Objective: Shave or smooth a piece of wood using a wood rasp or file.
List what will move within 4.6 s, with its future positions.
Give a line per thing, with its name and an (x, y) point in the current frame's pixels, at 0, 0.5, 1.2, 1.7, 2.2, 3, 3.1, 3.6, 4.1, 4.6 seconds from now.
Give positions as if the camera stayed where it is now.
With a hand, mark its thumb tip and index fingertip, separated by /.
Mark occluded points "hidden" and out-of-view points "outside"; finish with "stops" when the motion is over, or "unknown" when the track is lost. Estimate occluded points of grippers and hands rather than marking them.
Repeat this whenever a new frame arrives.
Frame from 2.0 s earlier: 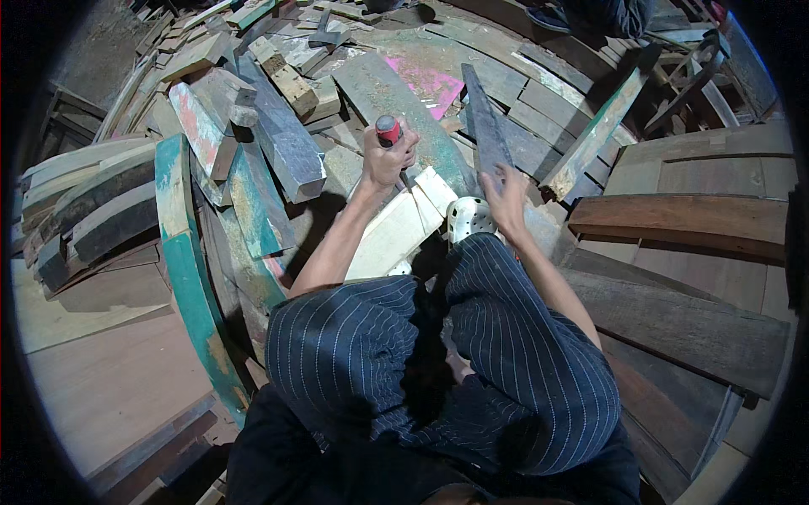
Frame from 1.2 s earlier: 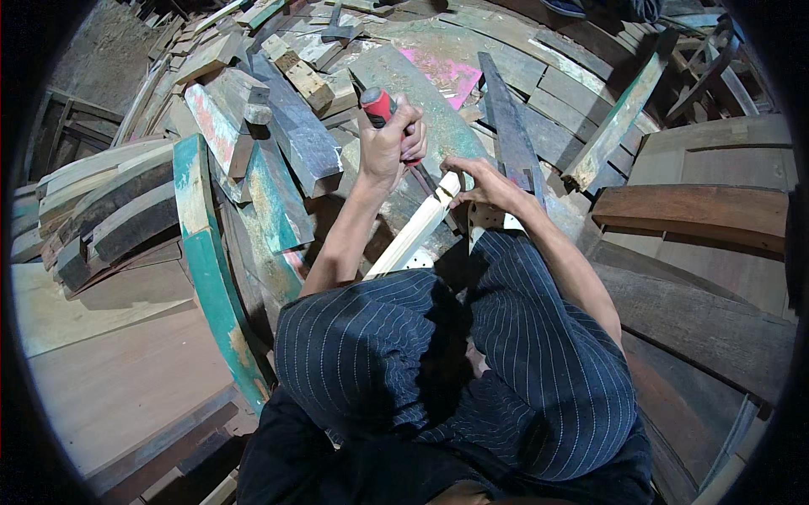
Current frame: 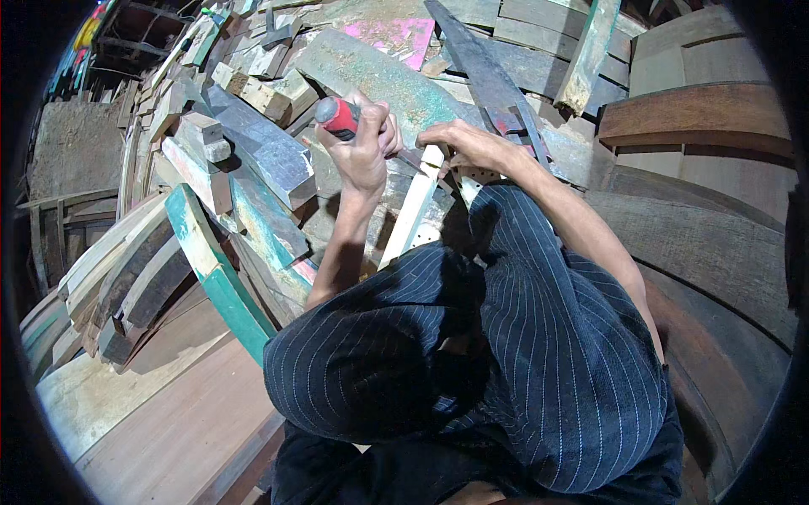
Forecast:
red-handled chisel: (373, 139) (386, 142) (392, 140) (398, 133) (415, 144) (415, 140) (419, 132) (412, 136) (420, 132) (416, 130)
flat metal rasp with red and black handle: (536, 141) (536, 141) (542, 151) (493, 100) (380, 113) (363, 137) (362, 88) (399, 134) (391, 107) (571, 73)
left hand: (383, 101)/(375, 118) (404, 113)/(397, 128) (412, 109)/(404, 123) (427, 112)/(419, 128) (446, 127)/(427, 143) (443, 127)/(433, 134) (449, 127)/(434, 136) (449, 124)/(435, 130) (452, 124)/(441, 134) (438, 113)/(428, 129)
right hand: (449, 167)/(422, 141) (450, 167)/(428, 139) (548, 186)/(559, 179) (541, 137)/(545, 113) (522, 177)/(492, 115) (516, 187)/(480, 135) (513, 187)/(484, 129) (517, 184)/(491, 131) (523, 180)/(503, 125) (579, 141)/(584, 115)

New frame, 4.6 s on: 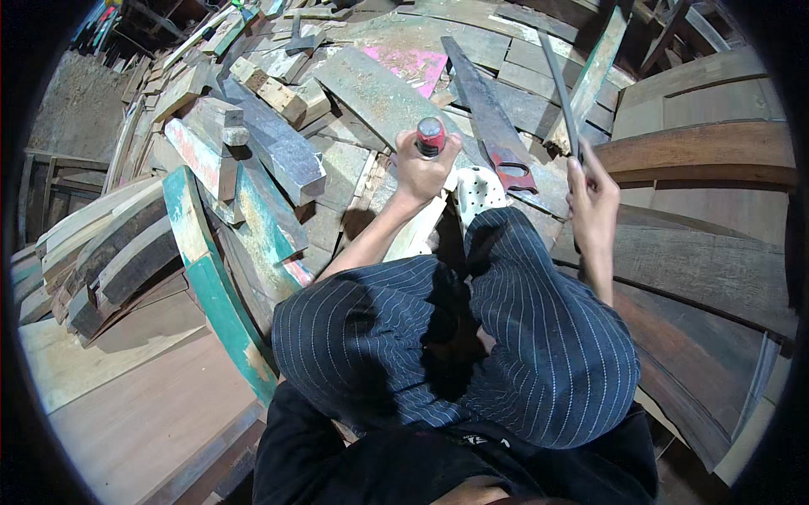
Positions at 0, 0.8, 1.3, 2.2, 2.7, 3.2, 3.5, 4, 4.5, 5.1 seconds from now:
red-handled chisel: (430, 146) (406, 143) (400, 142) (406, 154) (406, 153) (407, 145) (409, 147) (409, 144) (386, 153) (403, 153)
flat metal rasp with red and black handle: (566, 111) (538, 190) (542, 200) (542, 200) (542, 200) (542, 200) (542, 200) (542, 200) (528, 193) (541, 197)
left hand: (451, 134)/(440, 147) (418, 111)/(410, 130) (411, 113)/(401, 128) (430, 136)/(421, 145) (413, 131)/(411, 144) (429, 132)/(419, 145) (430, 133)/(420, 146) (431, 133)/(421, 142) (430, 126)/(422, 137) (420, 128)/(412, 142)
right hand: (565, 168)/(570, 149) (533, 212)/(542, 202) (455, 199)/(430, 178) (444, 208)/(428, 172) (441, 197)/(433, 167) (501, 228)/(511, 224) (492, 211)/(512, 206) (472, 179)/(517, 174) (537, 232)/(547, 225) (542, 225)/(550, 224)

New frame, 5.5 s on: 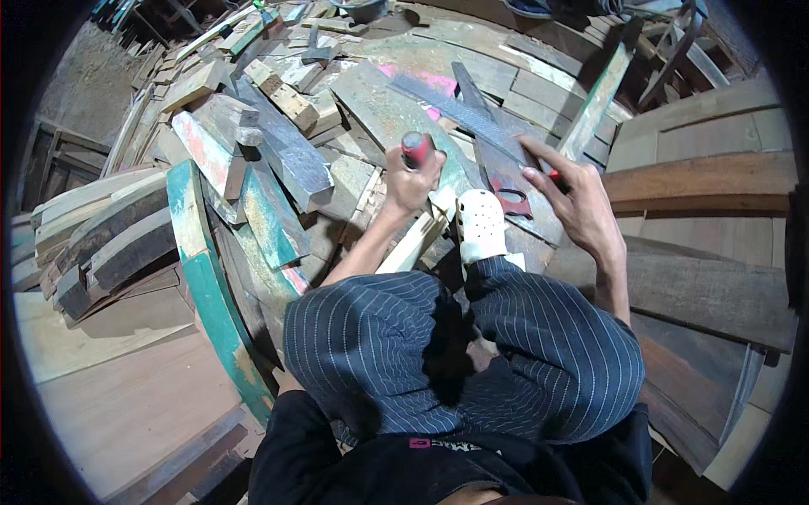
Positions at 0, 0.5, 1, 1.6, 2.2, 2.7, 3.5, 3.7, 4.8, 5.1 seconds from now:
red-handled chisel: (418, 164) (422, 163) (424, 167) (429, 162) (427, 162) (426, 162) (412, 165) (411, 166) (415, 183) (433, 172)
flat metal rasp with red and black handle: (478, 125) (410, 139) (420, 142) (442, 116) (442, 102) (480, 84) (503, 100) (519, 115) (520, 138) (523, 132)
left hand: (439, 154)/(431, 163) (452, 156)/(442, 169) (452, 156)/(443, 167) (452, 154)/(445, 166) (454, 156)/(442, 166) (455, 157)/(441, 169) (435, 142)/(427, 153) (424, 139)/(414, 148) (422, 160)/(413, 169) (455, 153)/(440, 165)
right hand: (528, 172)/(523, 143) (491, 171)/(472, 132) (495, 174)/(482, 143) (503, 171)/(492, 139) (508, 163)/(496, 125) (503, 160)/(491, 125) (514, 153)/(514, 128) (520, 167)/(518, 146) (519, 185)/(512, 176) (519, 182)/(512, 171)

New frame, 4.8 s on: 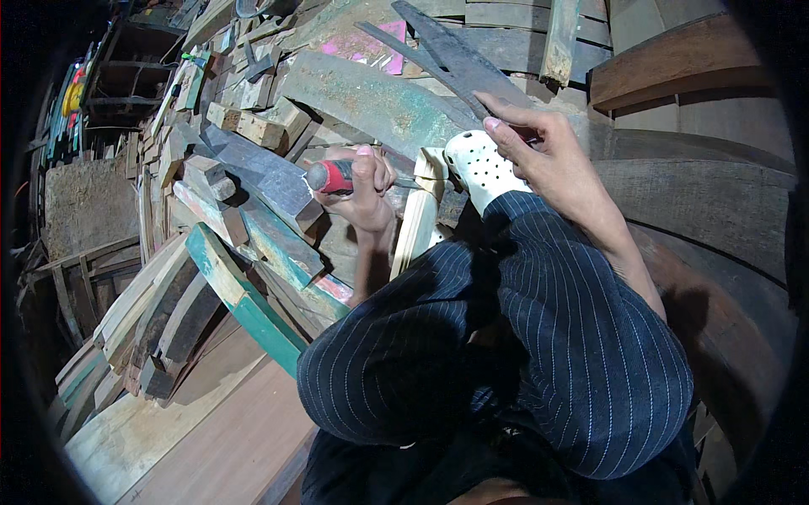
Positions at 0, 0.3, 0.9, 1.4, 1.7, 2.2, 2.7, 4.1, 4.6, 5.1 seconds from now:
red-handled chisel: (364, 178) (371, 161) (362, 160) (373, 163) (358, 159) (350, 191) (356, 199) (325, 203) (337, 183) (352, 167)
pale notched wooden board: (418, 215) (418, 215) (418, 215) (425, 215) (431, 211) (428, 212) (428, 212) (413, 229) stops
flat metal rasp with red and black handle: (440, 76) (432, 70) (282, 76) (313, 108) (353, 77) (559, 106) (549, 133) (542, 125) stops
left hand: (359, 150)/(356, 163) (385, 127)/(378, 147) (373, 125)/(366, 145) (349, 121)/(355, 142) (328, 123)/(339, 142) (311, 158)/(324, 183) (316, 165)/(326, 187) (282, 173)/(296, 194) (318, 144)/(326, 168) (361, 126)/(359, 152)
right hand: (488, 125)/(482, 113) (485, 124)/(477, 107) (427, 120)/(391, 79) (422, 139)/(403, 108) (449, 122)/(430, 83) (570, 141)/(577, 126) (557, 172)/(565, 162) (455, 175)/(446, 169) (432, 179)/(426, 165) (430, 179)/(422, 163)

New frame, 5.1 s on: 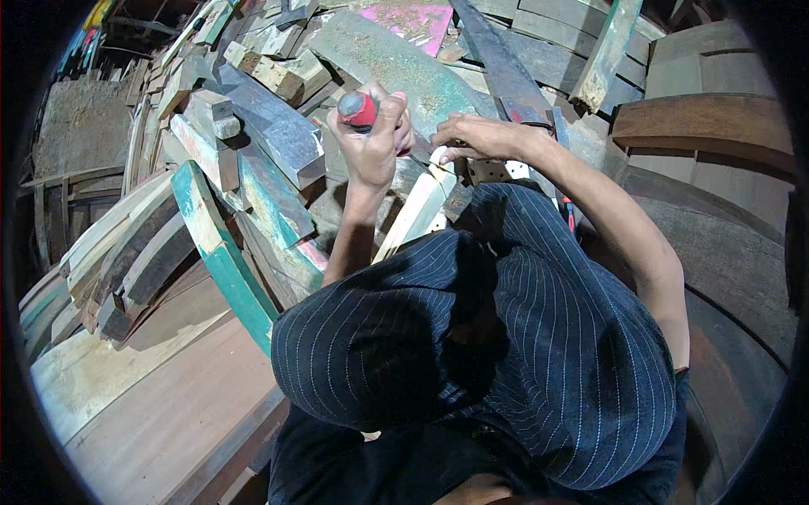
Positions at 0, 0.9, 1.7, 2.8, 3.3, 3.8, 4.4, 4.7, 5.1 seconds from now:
red-handled chisel: (382, 131) (376, 123) (379, 144) (399, 150) (409, 131) (412, 132) (410, 121) stops
flat metal rasp with red and black handle: (561, 136) (561, 136) (561, 136) (561, 136) (561, 136) (560, 155) (368, 12) (225, 164) (223, 99)
left hand: (403, 92)/(393, 117) (390, 82)/(382, 109) (386, 110)/(375, 128) (415, 124)/(406, 141) (430, 112)/(419, 134) (432, 108)/(426, 128) (430, 102)/(423, 118) (429, 104)/(419, 129) (428, 103)/(421, 122)
right hand: (443, 165)/(438, 148) (439, 166)/(433, 151) (441, 167)/(435, 152) (448, 162)/(438, 144) (564, 183)/(576, 180) (570, 180)/(582, 179) (499, 72)/(521, 55) (379, 138)/(344, 83) (441, 118)/(390, 57)

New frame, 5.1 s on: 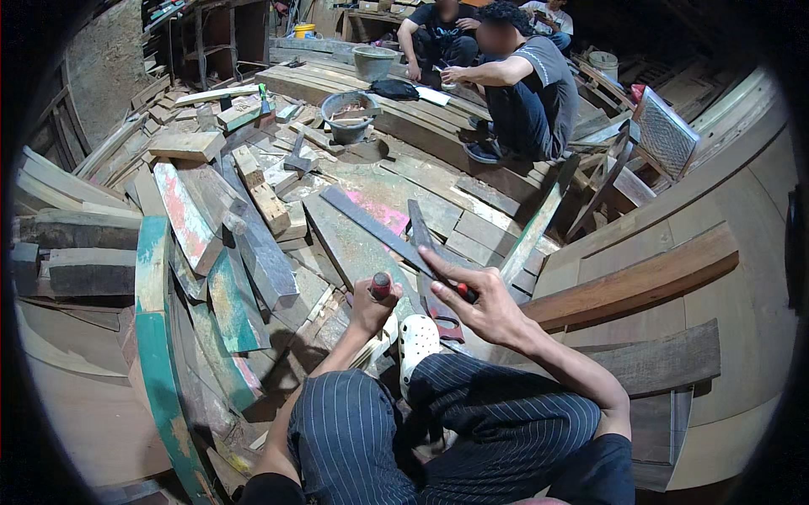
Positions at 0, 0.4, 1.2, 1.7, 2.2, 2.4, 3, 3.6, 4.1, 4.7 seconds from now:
flat metal rasp with red and black handle: (389, 240) (387, 252) (384, 281) (387, 267) (412, 229) (381, 279) stops
left hand: (398, 286)/(387, 297) (399, 286)/(391, 299) (401, 291)/(397, 295) (405, 293)/(397, 299) (405, 294)/(395, 300) (402, 292)/(400, 295) (403, 291)/(403, 292) (404, 292)/(395, 298) stops
right hand: (434, 293)/(422, 256) (435, 304)/(421, 268) (438, 313)/(421, 282) (445, 306)/(427, 273) (450, 293)/(439, 255) (437, 314)/(420, 282) stops

